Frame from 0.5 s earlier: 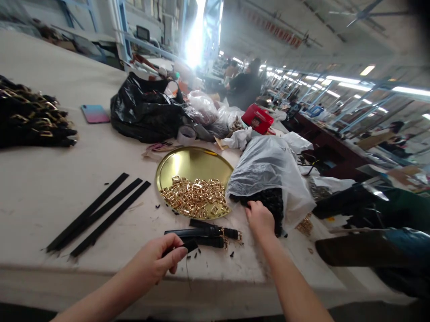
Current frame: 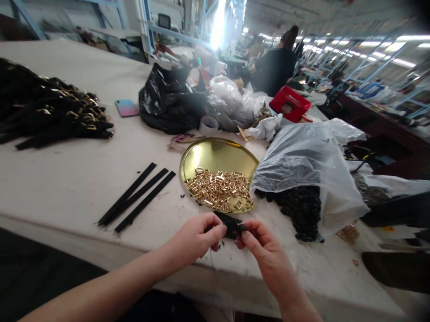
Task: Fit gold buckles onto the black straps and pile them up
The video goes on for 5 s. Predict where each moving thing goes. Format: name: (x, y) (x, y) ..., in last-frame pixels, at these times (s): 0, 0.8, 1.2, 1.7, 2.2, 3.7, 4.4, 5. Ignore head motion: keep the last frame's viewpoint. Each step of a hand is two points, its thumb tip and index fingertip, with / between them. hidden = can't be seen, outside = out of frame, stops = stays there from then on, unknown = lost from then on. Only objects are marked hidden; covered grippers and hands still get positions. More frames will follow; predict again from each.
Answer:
black strap with gold buckle: (222, 230) (205, 265) (206, 263) (206, 258) (198, 258) (201, 285) (203, 264) (200, 271)
small black keeper loop: (241, 228) (214, 264) (219, 258) (211, 262) (205, 257) hidden (209, 266) (208, 272)
left hand: (225, 228)/(219, 237) (205, 271)/(204, 279) (202, 272)/(214, 264) (205, 260)/(204, 249) (198, 268)/(196, 265) (192, 295)/(196, 289) (197, 271)/(202, 264) (197, 278)/(199, 275)
right hand: (243, 232)/(240, 229) (217, 272)/(209, 254) (215, 264)/(216, 261) (214, 256)/(210, 253) (212, 251)/(211, 257) (205, 288)/(203, 284) (215, 271)/(214, 268) (214, 278)/(211, 280)

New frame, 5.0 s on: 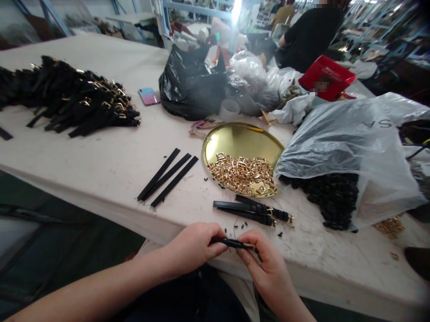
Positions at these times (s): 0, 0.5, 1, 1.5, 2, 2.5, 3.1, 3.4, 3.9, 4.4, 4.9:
black strap with gold buckle: (227, 241) (227, 247) (212, 273) (212, 237) (204, 253) (227, 251) (227, 246) (228, 247) (232, 230) (237, 206) (235, 210)
black strap: (175, 181) (175, 181) (175, 181) (175, 181) (175, 181) (175, 181) (175, 181) (175, 181) (175, 181) (175, 181) (203, 197)
small black keeper loop: (234, 243) (237, 252) (240, 263) (238, 241) (231, 255) (234, 258) (234, 248) (233, 247) hidden hidden hidden
left hand: (224, 247)/(225, 245) (226, 255)/(227, 253) (226, 265)/(231, 267) (238, 244)/(233, 242) (222, 258)/(229, 250) (224, 262)/(220, 259) (224, 257)/(230, 253) (225, 251)/(228, 250) (233, 232)/(230, 238) (213, 190)/(211, 187) (191, 205)/(195, 205)
right hand: (240, 248)/(238, 249) (244, 264)/(238, 262) (248, 265)/(246, 259) (249, 245)/(247, 239) (242, 256)/(243, 251) (236, 265)/(235, 262) (238, 252)/(241, 250) (237, 250)/(237, 249) (242, 233)/(240, 227) (248, 215)/(251, 200) (260, 226)/(255, 212)

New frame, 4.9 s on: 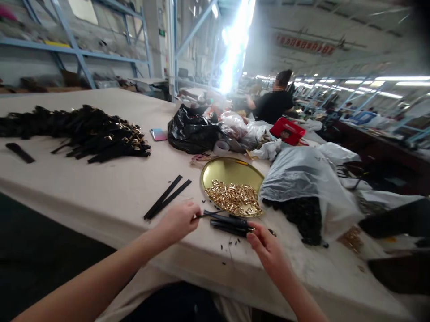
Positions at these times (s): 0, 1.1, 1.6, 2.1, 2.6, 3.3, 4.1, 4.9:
black strap with gold buckle: (232, 226) (229, 218) stops
black strap: (205, 215) (223, 243) (221, 239) (232, 233) (239, 238) (217, 216) (224, 235) (231, 236)
gold buckle: hidden hidden hidden hidden hidden (246, 207) (241, 241) (240, 229)
small black keeper loop: hidden hidden (285, 210) (252, 228) (245, 235) hidden hidden hidden
left hand: (197, 219)/(200, 220) (237, 227)/(240, 227) (237, 227)/(234, 235) (237, 233)/(238, 242) (240, 228)/(237, 222) (232, 209)/(227, 214) (238, 245)/(236, 243) (230, 236)/(232, 244)
right hand: (251, 233)/(247, 225) (290, 211)/(290, 208) (287, 210)/(289, 211) (256, 228)/(251, 221) (235, 234)/(237, 236) (247, 209)/(248, 210) (247, 239)/(245, 240) (242, 227)/(243, 229)

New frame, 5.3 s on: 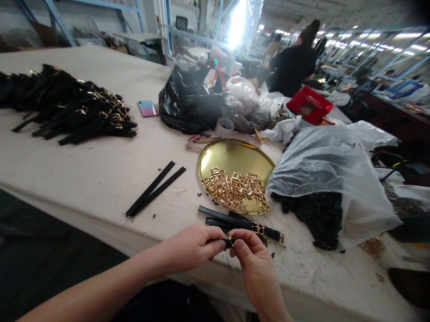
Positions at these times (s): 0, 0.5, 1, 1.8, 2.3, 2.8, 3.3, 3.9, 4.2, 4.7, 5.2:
black strap: (222, 242) (223, 238) (228, 247) (232, 266) (233, 255) (232, 237) (233, 227) (243, 242) (240, 249) (235, 247) (238, 245)
gold buckle: (231, 238) (226, 236) (224, 247) (231, 262) (232, 253) (233, 231) hidden hidden hidden hidden (231, 245)
small black keeper loop: hidden hidden hidden hidden hidden hidden (291, 201) (276, 233) (260, 251) (246, 249) (237, 245)
left hand: (226, 246)/(225, 255) (224, 245)/(222, 253) (222, 261)/(223, 266) (229, 277)/(226, 283) (230, 263)/(226, 272) (237, 240)/(225, 245) (240, 230)/(232, 236) (251, 248)/(245, 251) (244, 254)/(241, 256) (239, 254)/(238, 255) (230, 247)/(226, 239)
right hand: (235, 241)/(235, 236) (235, 239)/(237, 235) (229, 252)/(231, 245) (233, 270)/(234, 270) (238, 259)/(239, 260) (241, 243)/(237, 244) (294, 205)/(293, 199) (283, 233)/(278, 232) (270, 254)/(267, 245) (251, 251)/(251, 243) (249, 239)/(238, 239)

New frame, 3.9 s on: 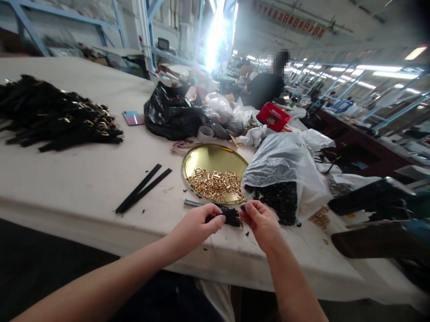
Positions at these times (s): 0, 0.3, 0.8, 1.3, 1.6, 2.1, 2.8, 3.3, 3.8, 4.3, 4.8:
black strap: (218, 216) (216, 221) (214, 223) (216, 221) (207, 232) (200, 243) (199, 265) (199, 260) (197, 251) (181, 272) (175, 269)
gold buckle: hidden hidden hidden (210, 222) (208, 228) (217, 237) (217, 261) (215, 258) (219, 251) (220, 261) (219, 265)
small black keeper loop: (243, 208) (230, 220) (222, 223) (215, 221) (210, 232) (207, 243) (203, 264) (202, 260) (201, 251) (198, 267) (199, 268)
left hand: (224, 218)/(221, 223) (219, 224)/(218, 228) (216, 226)/(216, 230) (209, 224)/(207, 219) (206, 233)/(203, 228) (197, 249)/(198, 246) (189, 271)/(193, 269) (193, 264)/(198, 262) (195, 257)/(192, 260) (192, 255)/(198, 264) (200, 269)/(207, 263)
right hand: (246, 205)/(246, 209) (236, 218)/(236, 217) (225, 223)/(226, 219) (224, 215)/(216, 217) (210, 232)/(210, 228) (212, 237)/(220, 244) (203, 266)/(207, 261) (205, 261)/(207, 262) (206, 251)/(208, 252) (206, 265)/(209, 264) (207, 265)/(212, 266)

